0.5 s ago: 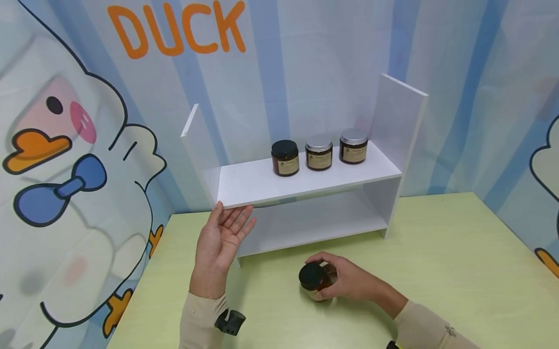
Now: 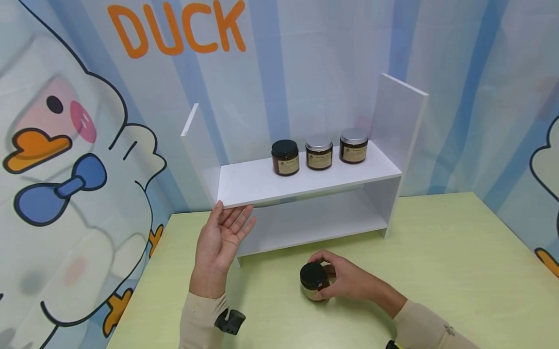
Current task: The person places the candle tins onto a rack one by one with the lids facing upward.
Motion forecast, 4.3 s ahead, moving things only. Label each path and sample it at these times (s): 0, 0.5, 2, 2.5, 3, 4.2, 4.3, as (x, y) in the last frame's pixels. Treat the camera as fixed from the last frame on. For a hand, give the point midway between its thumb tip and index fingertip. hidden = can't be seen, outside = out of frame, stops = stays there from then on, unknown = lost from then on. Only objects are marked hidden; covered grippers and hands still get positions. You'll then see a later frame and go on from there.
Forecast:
amber candle jar with black lid: (314, 281) (313, 283) (312, 281) (313, 280) (315, 275) (316, 248) (316, 243)
right hand: (308, 271) (308, 272) (308, 269) (308, 268) (310, 263) (313, 238) (313, 234)

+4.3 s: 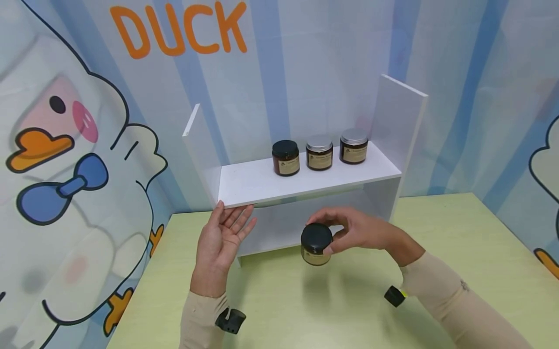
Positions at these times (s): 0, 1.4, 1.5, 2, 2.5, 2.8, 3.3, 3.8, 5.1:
amber candle jar with black lid: (316, 243) (304, 213) (302, 211) (296, 203) (289, 194) (284, 190) (279, 185) (273, 180) (256, 168)
right hand: (313, 234) (300, 205) (299, 202) (293, 194) (286, 188) (282, 184) (277, 179) (271, 176) (254, 163)

